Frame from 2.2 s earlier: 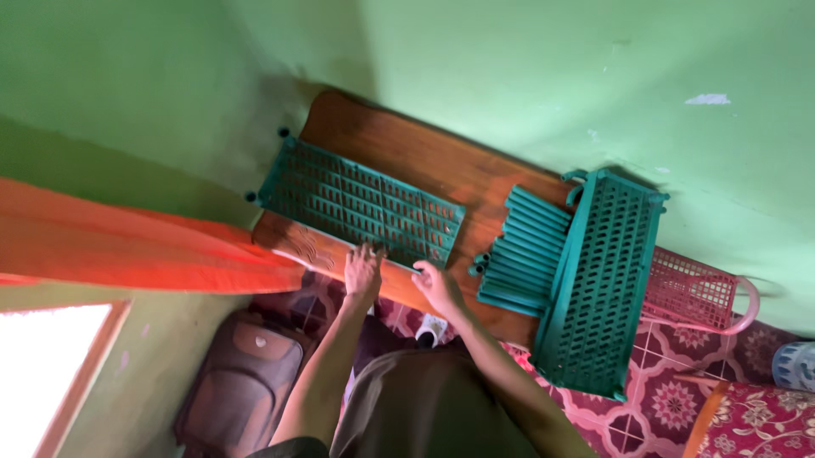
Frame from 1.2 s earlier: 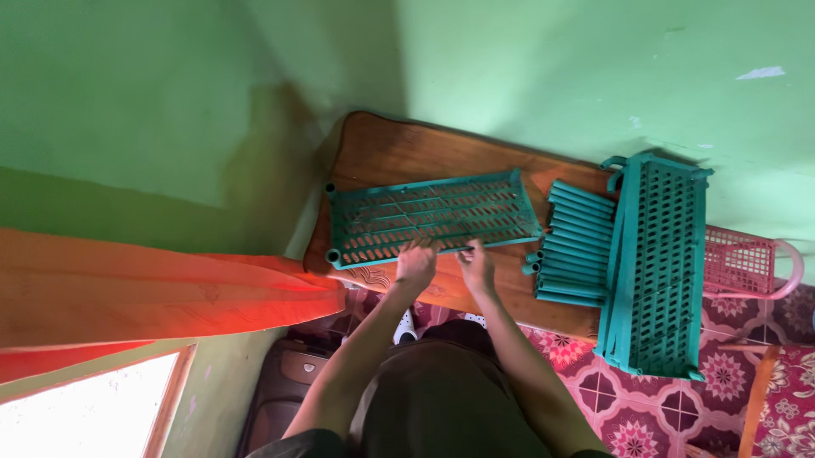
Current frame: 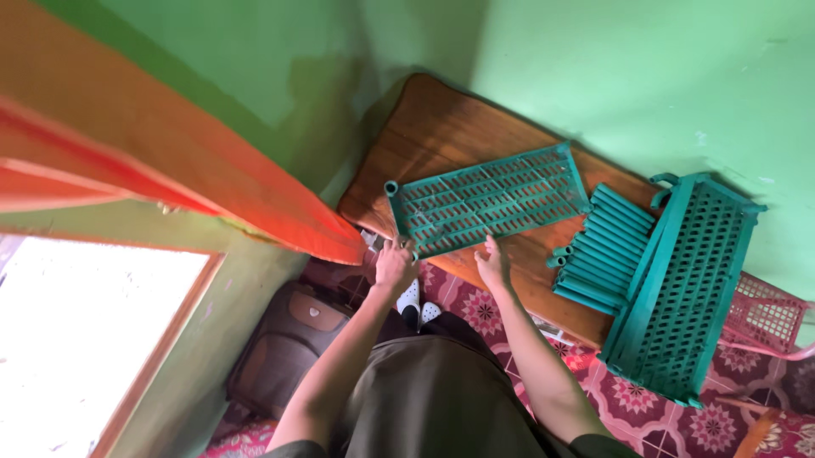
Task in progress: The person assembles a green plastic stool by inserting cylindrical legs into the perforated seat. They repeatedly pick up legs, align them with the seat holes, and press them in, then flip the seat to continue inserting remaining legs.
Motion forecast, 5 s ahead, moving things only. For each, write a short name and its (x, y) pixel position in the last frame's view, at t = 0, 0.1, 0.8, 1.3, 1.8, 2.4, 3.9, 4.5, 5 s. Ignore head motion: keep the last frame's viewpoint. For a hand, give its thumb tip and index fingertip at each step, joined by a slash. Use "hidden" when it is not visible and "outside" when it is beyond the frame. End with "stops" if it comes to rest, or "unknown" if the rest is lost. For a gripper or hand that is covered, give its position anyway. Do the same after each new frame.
short green plastic tube: (413, 254) (405, 259) (401, 244) (402, 236) (407, 240) hidden (451, 237) (487, 268) (530, 286)
left hand: (416, 262)/(412, 243) (411, 264)/(410, 247) (394, 262)/(407, 246) (392, 256)/(406, 249) (395, 254)/(410, 250) (423, 280)/(421, 254) (448, 247)/(454, 229) (481, 275)/(490, 262) (522, 288)/(531, 281)
right hand: (473, 248)/(488, 228) (467, 251)/(486, 228) (409, 265)/(413, 252) (413, 264)/(414, 261) (415, 263)/(415, 261) (420, 272)/(442, 232) (448, 254)/(453, 244) (491, 277)/(500, 266) (540, 294)/(546, 283)

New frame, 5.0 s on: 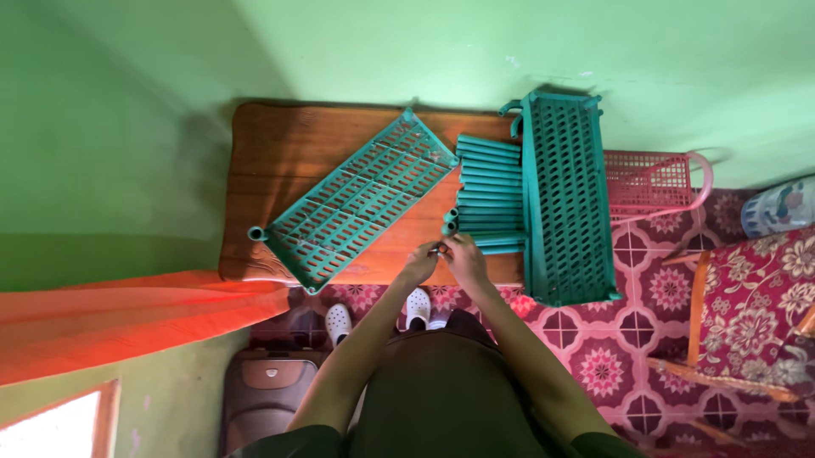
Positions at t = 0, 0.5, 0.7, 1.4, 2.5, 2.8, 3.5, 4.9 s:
green perforated plastic panel: (360, 200) (360, 200) (360, 200) (361, 187) (370, 182) (372, 177) (369, 176) (366, 190)
short green plastic tube: (439, 248) (456, 241) (455, 238) (455, 224) stops
short green plastic tube: (257, 234) (257, 234) (257, 234) (257, 234) (257, 234) (262, 210) (254, 204) (316, 262)
left hand: (435, 254)/(441, 242) (455, 244)/(453, 227) (454, 245)/(457, 224) (353, 246)/(350, 254) (283, 240)/(261, 224) (286, 219)/(271, 205) (274, 213)/(266, 207) (325, 252)/(333, 247)
right hand: (443, 253)/(443, 241) (460, 247)/(459, 232) (462, 245)/(460, 230) (371, 241)/(379, 240) (301, 235)/(291, 215) (311, 238)/(290, 209) (305, 237)/(285, 208) (328, 266)/(329, 252)

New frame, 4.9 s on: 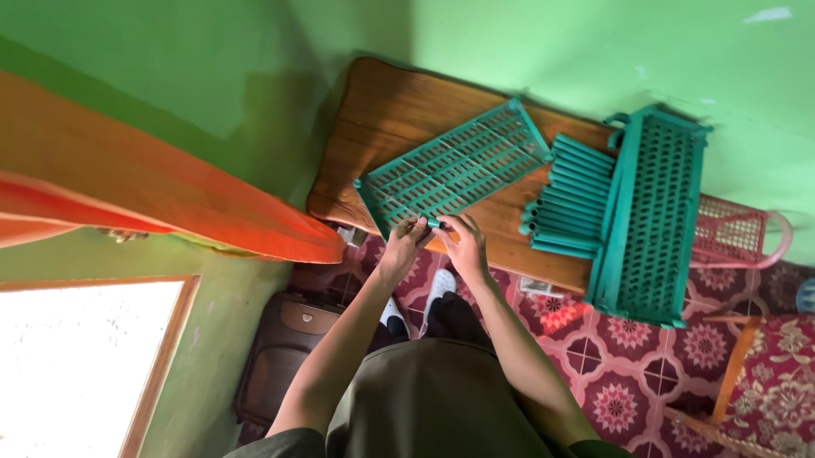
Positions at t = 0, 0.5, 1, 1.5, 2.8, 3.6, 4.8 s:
green perforated plastic panel: (453, 169) (453, 169) (453, 169) (453, 169) (452, 172) (442, 154) (461, 164)
short green plastic tube: (433, 223) (506, 234) (537, 250) (542, 244) (523, 245) stops
left hand: (421, 219)/(424, 218) (498, 246)/(501, 228) (524, 254)/(528, 244) (530, 250)/(532, 237) (389, 237)/(394, 238) (389, 227)/(389, 214) (405, 265)/(400, 227)
right hand: (436, 231)/(442, 217) (506, 242)/(515, 230) (542, 254)/(549, 242) (553, 249)/(557, 242) (447, 215)/(453, 218) (448, 214)/(446, 205) (421, 206)/(424, 201)

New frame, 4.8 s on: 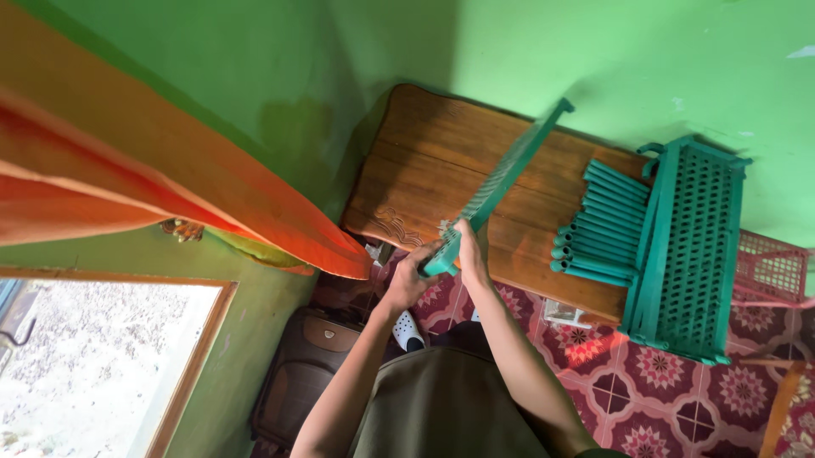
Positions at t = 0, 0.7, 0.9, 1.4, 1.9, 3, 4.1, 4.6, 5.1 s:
green perforated plastic panel: (499, 184) (527, 229) (550, 244) (670, 281) (716, 269) (725, 256) (713, 261) (734, 251) (697, 246)
left hand: (441, 279)/(438, 242) (463, 303)/(448, 260) (478, 285)/(480, 283) (600, 312)/(591, 321) (646, 292)/(636, 297) (664, 326)/(648, 309) (658, 296)/(632, 283) (675, 298)/(664, 287) (706, 335)/(693, 330)
right hand: (460, 223)/(463, 218) (526, 282)/(531, 268) (563, 321)/(562, 295) (684, 369)/(684, 350) (730, 334)/(739, 333) (733, 331)/(740, 319) (722, 333)/(710, 333) (736, 325)/(724, 322) (727, 316)/(716, 315)

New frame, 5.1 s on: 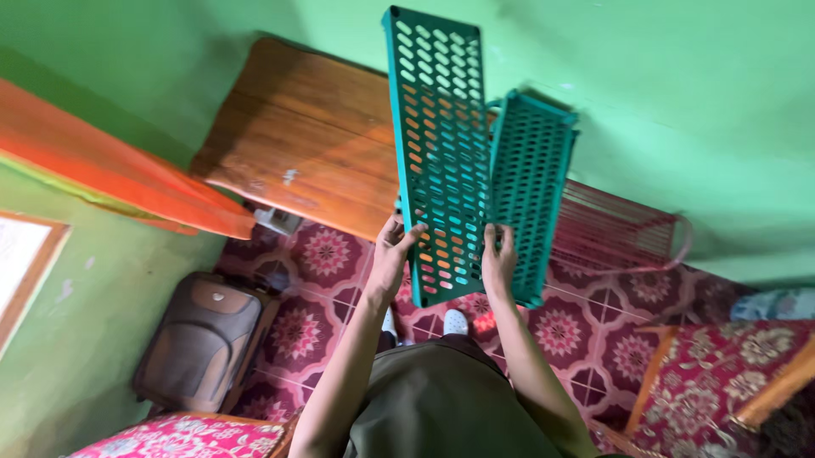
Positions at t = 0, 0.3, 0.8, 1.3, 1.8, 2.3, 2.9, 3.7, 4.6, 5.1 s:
green perforated plastic panel: (443, 155) (360, 159) (283, 119) (292, 94) (275, 87) (271, 94) (280, 109) (282, 111) (280, 98) (280, 98)
short green plastic tube: (384, 185) (384, 185) (384, 185) (384, 185) (384, 185) (384, 185) (384, 185) (378, 185) (366, 164) (360, 172)
left hand: (421, 225)/(418, 224) (370, 216)/(360, 218) (317, 153)/(312, 156) (322, 151)/(316, 128) (319, 149)/(317, 145) (334, 167)/(332, 165) (340, 186)/(341, 174) (339, 182)/(343, 181) (353, 154)/(358, 153) (358, 178)/(358, 163)
right hand: (489, 226)/(490, 229) (429, 232)/(430, 212) (372, 217)/(365, 192) (367, 160)/(372, 144) (360, 137)/(363, 127) (389, 158)/(388, 155) (376, 184)/(369, 168) (375, 183)/(370, 171) (363, 170)/(371, 158) (363, 169)/(368, 163)

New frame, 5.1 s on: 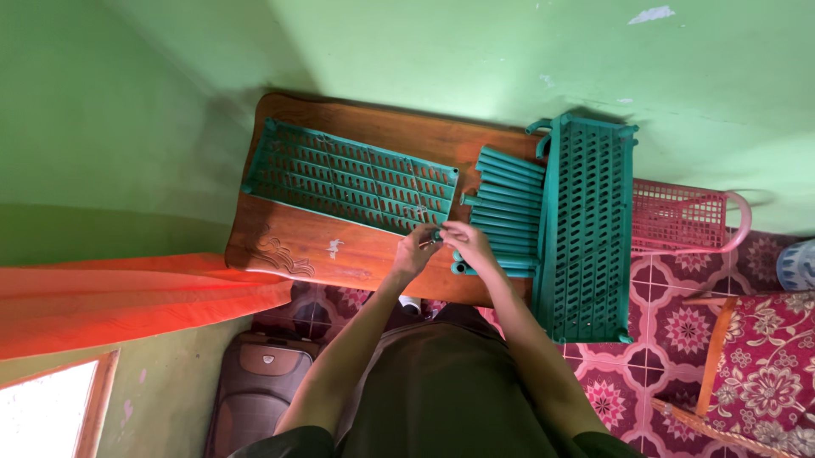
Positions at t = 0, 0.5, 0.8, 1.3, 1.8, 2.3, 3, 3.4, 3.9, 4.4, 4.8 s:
short green plastic tube: (470, 200) (470, 200) (470, 200) (470, 200) (470, 200) (470, 200) (470, 200) (504, 147) (533, 117) (526, 141) (514, 124)
left hand: (440, 245)/(436, 228) (441, 248)/(437, 232) (442, 249)/(438, 231) (441, 238)/(442, 223) (438, 236)/(436, 232) (435, 238)/(434, 230) (435, 239)/(434, 234) (445, 219)/(444, 214) (457, 199)/(457, 202) (463, 203)/(463, 198) (461, 174)/(463, 191)
right hand: (443, 234)/(443, 224) (444, 235)/(444, 233) (444, 235)/(443, 231) (446, 228)/(441, 228) (443, 230)/(440, 231) (443, 232)/(442, 231) (449, 227)/(450, 224) (470, 206)/(467, 193) (465, 196)/(476, 181) (471, 205)/(468, 196) (470, 185)/(468, 179)

